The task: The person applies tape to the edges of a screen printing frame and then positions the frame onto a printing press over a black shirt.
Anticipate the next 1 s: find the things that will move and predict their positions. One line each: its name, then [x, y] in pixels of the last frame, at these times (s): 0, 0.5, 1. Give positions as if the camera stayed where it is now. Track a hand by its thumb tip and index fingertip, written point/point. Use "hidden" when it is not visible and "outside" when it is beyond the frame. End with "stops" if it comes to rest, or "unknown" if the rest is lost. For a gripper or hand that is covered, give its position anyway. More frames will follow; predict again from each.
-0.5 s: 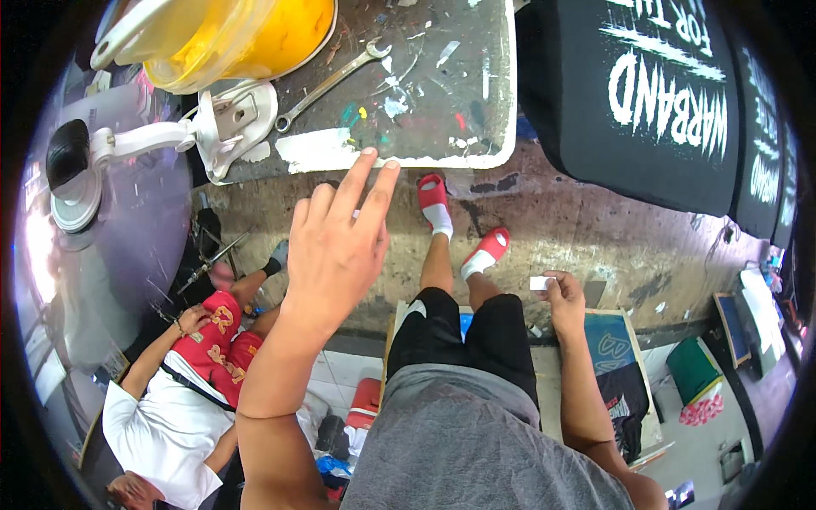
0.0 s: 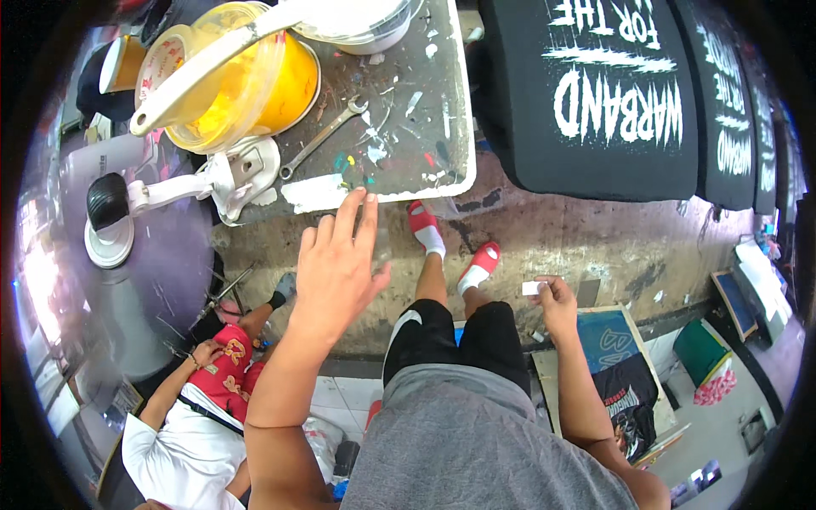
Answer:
small white piece of tape: [530, 288] [534, 290] [602, 343]
left hand: [378, 265]/[371, 193] [402, 295]/[371, 192] [434, 248]/[437, 220]
right hand: [541, 282]/[536, 279] [548, 281]/[543, 276] [618, 343]/[623, 329]

